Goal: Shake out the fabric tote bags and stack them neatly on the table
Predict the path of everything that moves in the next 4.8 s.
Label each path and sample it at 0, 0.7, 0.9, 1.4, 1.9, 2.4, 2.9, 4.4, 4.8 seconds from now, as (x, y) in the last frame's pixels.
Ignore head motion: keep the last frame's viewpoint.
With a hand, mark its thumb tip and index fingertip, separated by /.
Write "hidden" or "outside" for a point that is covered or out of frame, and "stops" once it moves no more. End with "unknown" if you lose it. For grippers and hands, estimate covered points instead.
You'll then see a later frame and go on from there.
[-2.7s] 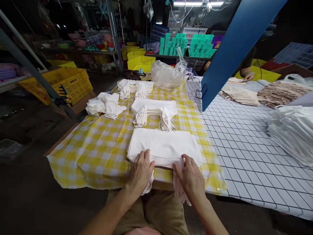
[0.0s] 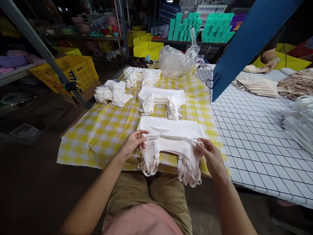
white fabric tote bag with straps: (171, 134) (171, 138) (169, 136) (169, 135) (168, 135) (168, 135) (177, 118) (177, 105) (166, 95)
left hand: (149, 137)/(149, 134) (145, 158)/(146, 152) (140, 152)/(142, 148) (145, 124)/(141, 120) (145, 122)/(141, 123) (145, 120)/(143, 121) (142, 99)/(139, 101) (129, 87)/(134, 90) (136, 76)/(139, 79)
right hand: (197, 143)/(196, 141) (209, 170)/(204, 165) (208, 170)/(204, 168) (200, 128)/(201, 130) (200, 126)/(200, 130) (198, 127)/(200, 132) (219, 106)/(219, 109) (227, 103)/(226, 106) (197, 81)/(198, 85)

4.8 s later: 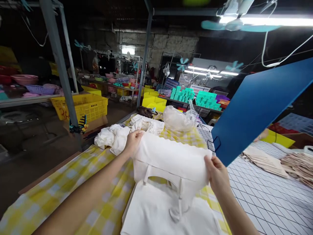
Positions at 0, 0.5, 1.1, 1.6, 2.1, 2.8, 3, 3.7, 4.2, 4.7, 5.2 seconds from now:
white fabric tote bag with straps: (171, 161) (166, 152) stops
white fabric tote bag with straps: (166, 215) (166, 215) (166, 215) (166, 215) (166, 215) (172, 218) (173, 219) (172, 215) (173, 218) outside outside
left hand: (143, 133)/(145, 135) (148, 133)/(148, 136) (149, 137)/(149, 133) (148, 156)/(151, 147) outside outside outside/(154, 231) (154, 210)/(153, 218) (147, 229)/(149, 218) outside outside
right hand: (205, 156)/(205, 157) (188, 148)/(188, 152) (184, 150)/(186, 152) (197, 175)/(198, 171) outside outside outside (201, 233)/outside outside outside outside

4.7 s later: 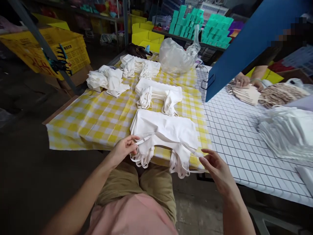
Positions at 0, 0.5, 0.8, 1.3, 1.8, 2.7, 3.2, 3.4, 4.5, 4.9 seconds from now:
white fabric tote bag with straps: (165, 133) (166, 132) (166, 132) (164, 130) (164, 129) (175, 123) (190, 94) (169, 128) (176, 85) (168, 86)
left hand: (140, 145)/(140, 140) (133, 148)/(135, 145) (140, 117)/(137, 117) (141, 116)/(140, 114) (142, 110)/(141, 113) (148, 101)/(147, 102) (140, 81)/(139, 82) (135, 126)/(137, 127) (140, 61)/(140, 64) (137, 64)/(136, 63)
right hand: (200, 156)/(201, 152) (191, 179)/(186, 169) (200, 132)/(199, 134) (195, 126)/(194, 127) (194, 125)/(193, 127) (218, 113)/(214, 119) unknown

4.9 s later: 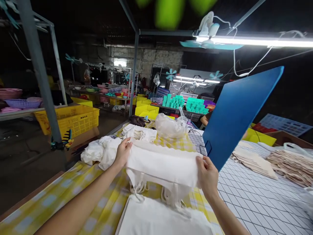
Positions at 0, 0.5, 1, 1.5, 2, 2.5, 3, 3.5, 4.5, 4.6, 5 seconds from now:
white fabric tote bag with straps: (163, 166) (158, 162) (159, 160) (157, 163) stops
white fabric tote bag with straps: (164, 219) (164, 219) (164, 219) (164, 219) (164, 219) (166, 229) (168, 229) outside outside outside outside
left hand: (133, 142)/(133, 139) (138, 148)/(140, 142) unknown
right hand: (197, 156)/(196, 159) (179, 158)/(178, 159) (178, 156)/(180, 155) (183, 169)/(180, 167) outside outside outside outside outside outside outside

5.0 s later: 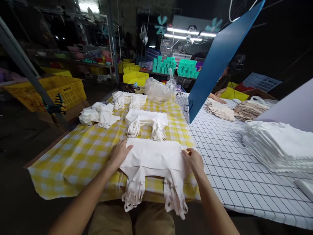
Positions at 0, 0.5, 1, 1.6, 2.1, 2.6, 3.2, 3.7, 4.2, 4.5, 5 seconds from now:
white fabric tote bag with straps: (155, 157) (154, 157) (153, 155) (158, 138) (154, 149) (156, 162) (155, 159) (154, 124) (149, 121) (148, 117) (149, 118)
left hand: (131, 145)/(127, 144) (130, 145)/(131, 144) (131, 142)/(131, 143) (133, 122)/(132, 123) (123, 151)/(125, 152) (122, 168)/(126, 170) (120, 161)/(123, 164) (119, 106)/(118, 108) (127, 108)/(128, 108) (130, 107)/(130, 108) (133, 109)/(131, 107)
right hand: (184, 151)/(185, 151) (182, 150)/(180, 150) (183, 149)/(181, 151) (192, 130)/(194, 133) (191, 163)/(190, 162) (189, 180)/(187, 183) (191, 176)/(190, 179) (190, 115)/(189, 119) (169, 113)/(169, 117) (167, 110)/(166, 112) (166, 113)/(167, 113)

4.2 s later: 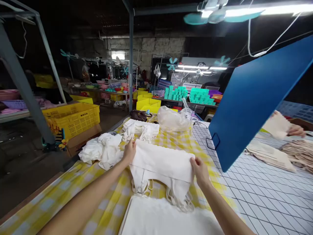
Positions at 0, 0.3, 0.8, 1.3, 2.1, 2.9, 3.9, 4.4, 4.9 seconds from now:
white fabric tote bag with straps: (162, 164) (161, 156) (161, 156) (160, 158) stops
white fabric tote bag with straps: (169, 219) (169, 219) (169, 219) (169, 219) (171, 226) (172, 228) outside outside outside
left hand: (135, 143)/(137, 144) (139, 140)/(140, 141) (142, 143)/(141, 140) (144, 217)/(147, 206) outside outside outside outside outside
right hand: (192, 157)/(191, 162) (186, 149)/(184, 151) (184, 152)/(186, 152) (218, 230)/(215, 225) outside outside outside outside outside

